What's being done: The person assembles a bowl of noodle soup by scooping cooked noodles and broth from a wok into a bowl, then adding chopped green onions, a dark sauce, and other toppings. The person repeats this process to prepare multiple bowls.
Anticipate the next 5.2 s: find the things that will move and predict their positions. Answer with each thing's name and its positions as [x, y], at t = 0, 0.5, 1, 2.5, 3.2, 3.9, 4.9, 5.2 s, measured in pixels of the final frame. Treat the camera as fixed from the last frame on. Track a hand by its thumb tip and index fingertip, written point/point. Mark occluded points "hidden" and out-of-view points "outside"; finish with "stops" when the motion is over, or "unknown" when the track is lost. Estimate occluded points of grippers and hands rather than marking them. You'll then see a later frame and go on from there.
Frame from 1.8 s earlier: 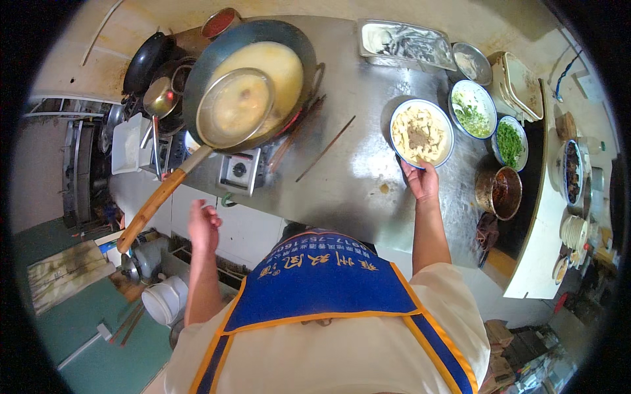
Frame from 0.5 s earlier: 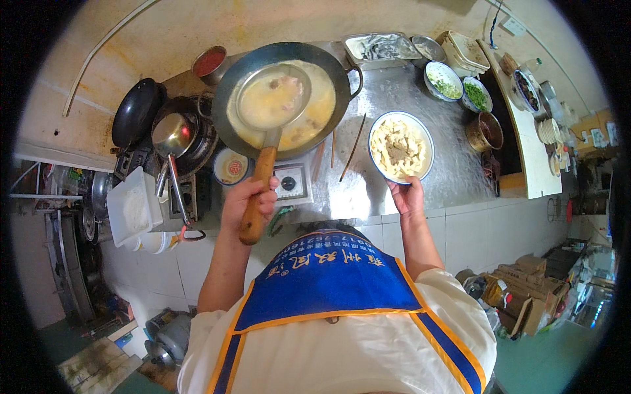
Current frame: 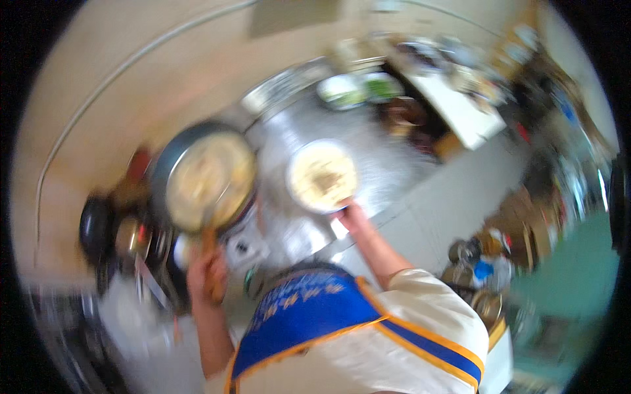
wire strainer with wooden handle: [205, 195] [210, 189] [222, 179] [226, 181] [230, 181] [230, 180] [203, 175] [196, 164]
blue-rimmed white bowl: [322, 177] [338, 178] [343, 171] [340, 172] [338, 171] [341, 172] [303, 156] [279, 148]
left hand: [210, 252]/[214, 249] [206, 246]/[214, 244] [220, 236]/[229, 228] [233, 236]/[243, 227] [239, 234]/[247, 228] [243, 231]/[249, 226] [215, 264]/[222, 247] [221, 313]/[214, 276]
right hand: [338, 200]/[329, 190] [348, 198]/[337, 183] [369, 184]/[358, 175] [368, 182]/[356, 173] [367, 179]/[354, 171] [369, 180]/[356, 172] [325, 160]/[313, 154] [301, 152]/[290, 149]

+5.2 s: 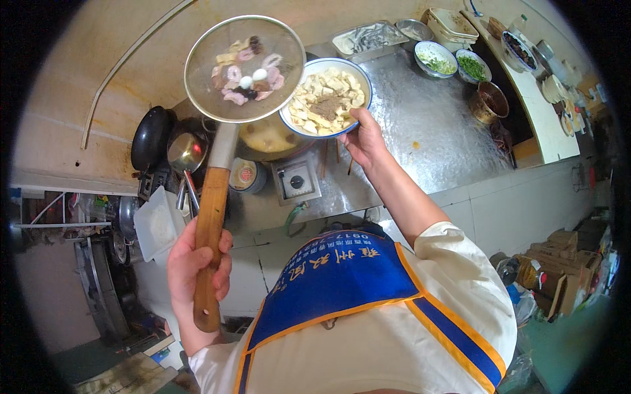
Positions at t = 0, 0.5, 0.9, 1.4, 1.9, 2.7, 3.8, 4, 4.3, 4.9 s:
wire strainer with wooden handle: [237, 98] [251, 76] [225, 61] [276, 114] [289, 121] hidden [254, 121] [267, 124] [269, 120] [269, 112]
blue-rimmed white bowl: [327, 98] [303, 95] [342, 72] [434, 117] [480, 164] stops
blue-rimmed white bowl: hidden hidden hidden hidden outside outside [497, 213] [356, 71] [282, 61] [358, 36]
left hand: [211, 252]/[218, 213] [232, 249]/[215, 211] [223, 225]/[222, 193] [249, 206]/[259, 192] [261, 176]/[274, 172] [372, 154]/[372, 151] [218, 210]/[232, 206] [225, 214]/[240, 206] [225, 212]/[239, 205] [233, 200]/[246, 192]
right hand: [353, 108]/[343, 103] [330, 104]/[319, 99] [370, 92]/[354, 79] [437, 139]/[434, 132] [468, 184]/[468, 186] outside [523, 258]/[513, 206] [395, 87]/[406, 59] [294, 94]/[317, 39] [409, 50]/[391, 40]

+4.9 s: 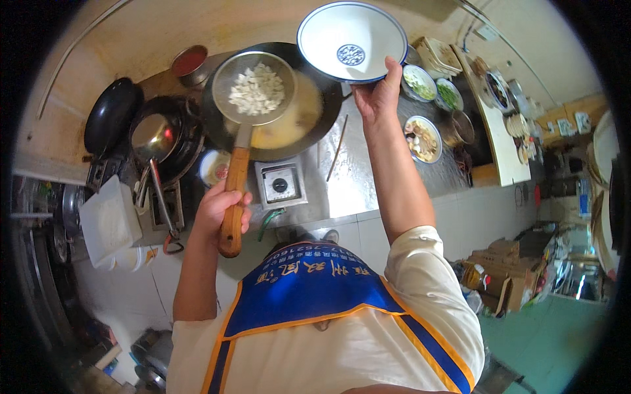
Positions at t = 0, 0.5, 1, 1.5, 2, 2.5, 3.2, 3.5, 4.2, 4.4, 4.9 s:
wire strainer with wooden handle: [250, 104] [255, 116] [258, 114] [243, 108] [260, 132] [252, 116] stops
blue-rimmed white bowl: [352, 42] [386, 137] [382, 165] [380, 161] [380, 156] [376, 128] stops
left hand: [235, 190]/[244, 181] [209, 195]/[227, 185] [211, 210]/[228, 193] [202, 192]/[211, 180] [199, 220]/[218, 213] [216, 218]/[226, 217] [372, 155]/[367, 149] [403, 93]/[394, 88] [400, 75]/[397, 73] [403, 85]/[400, 84] [405, 85]/[404, 87]
right hand: [389, 57]/[370, 46] [398, 159]/[385, 148] [391, 185]/[382, 177] [390, 180]/[381, 172] [390, 176]/[382, 169] [375, 149]/[374, 144] [427, 160]/[418, 157] [424, 154]/[417, 151] stops

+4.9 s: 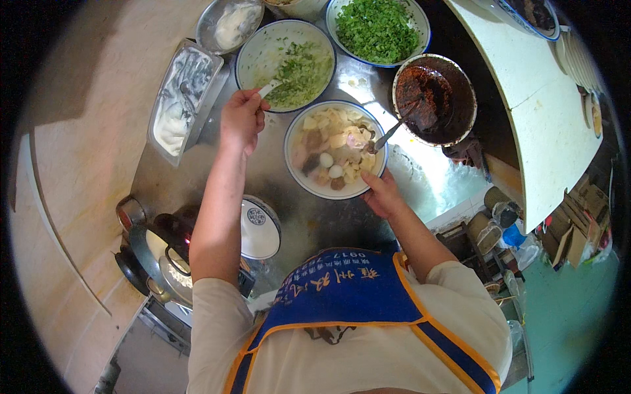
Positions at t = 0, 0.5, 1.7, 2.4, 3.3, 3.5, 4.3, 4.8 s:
small white spoon: [270, 88] [290, 151] [376, 38] [380, 37] [284, 44] [262, 50] hidden hidden
left hand: [257, 94]/[262, 91] [267, 161]/[269, 151] [355, 39]/[356, 39] [354, 35]/[358, 36] [296, 35]/[296, 26] [249, 65]/[248, 57] [260, 88]/[256, 82] [260, 94]/[257, 91]
right hand: [362, 172]/[363, 156] [361, 170]/[362, 152] [353, 177]/[355, 151] [354, 176]/[357, 150] [357, 175]/[360, 152] [360, 172]/[360, 152] [329, 167]/[329, 153] [344, 174]/[342, 167]

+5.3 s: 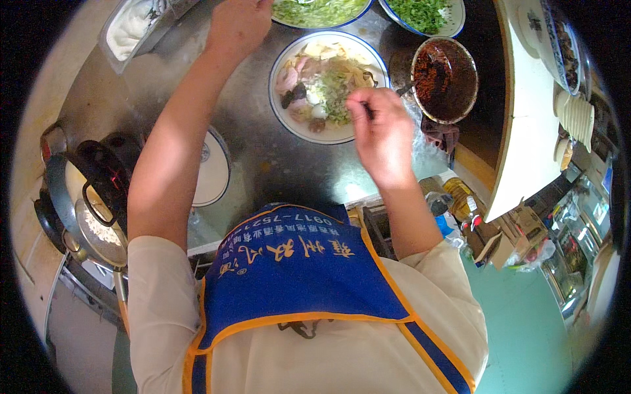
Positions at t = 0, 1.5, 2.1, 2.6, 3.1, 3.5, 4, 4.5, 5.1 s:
blue-rimmed white bowl: [328, 87] [328, 87] [328, 87] [328, 87] [328, 87] [328, 85] [321, 100] [304, 160] [304, 160]
small white spoon: hidden outside [294, 45] outside [285, 0] [272, 32] [274, 6] hidden hidden
left hand: [268, 0]/outside outside [253, 67]/[258, 56] outside [257, 8]/[261, 5] [246, 44]/[246, 40] [208, 89]/[202, 87] [166, 266]/[164, 267] [112, 273]/[114, 268]
right hand: [354, 103]/[357, 99] outside/[428, 3] outside/[437, 2] [438, 14]/[447, 19] [351, 156]/[356, 154] [350, 120]/[361, 98] [326, 137]/[338, 117] [248, 246]/[251, 234] [134, 319]/[127, 320]

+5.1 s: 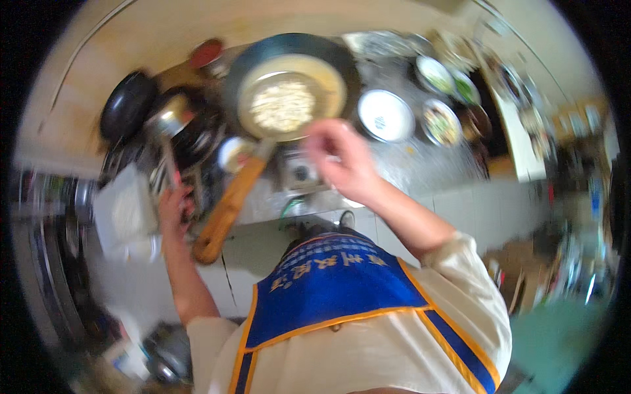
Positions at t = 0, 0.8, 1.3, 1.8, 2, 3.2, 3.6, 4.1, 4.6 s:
wire strainer with wooden handle: [276, 120] [279, 118] [271, 114] [249, 79] [250, 88] [287, 103] stops
long-handled steel dipper pot: [171, 120] [317, 28] [319, 46] [308, 75] [311, 77] [426, 80] [481, 111] [508, 138] [504, 138]
left hand: [182, 186]/[185, 188] [192, 191]/[228, 186] [244, 227]/[257, 191] [208, 215]/[226, 176] [208, 215]/[229, 177] [245, 172]/[262, 170] [353, 186]/[347, 183] [439, 122]/[436, 118] [439, 116]/[434, 115]
right hand: [310, 150]/[308, 136] [338, 110]/[336, 105] [363, 112]/[366, 107] [339, 123]/[343, 130] [347, 125]/[347, 131] [456, 160]/[440, 153] [491, 175]/[479, 168] [511, 191]/[500, 188] [507, 192]/[495, 188]

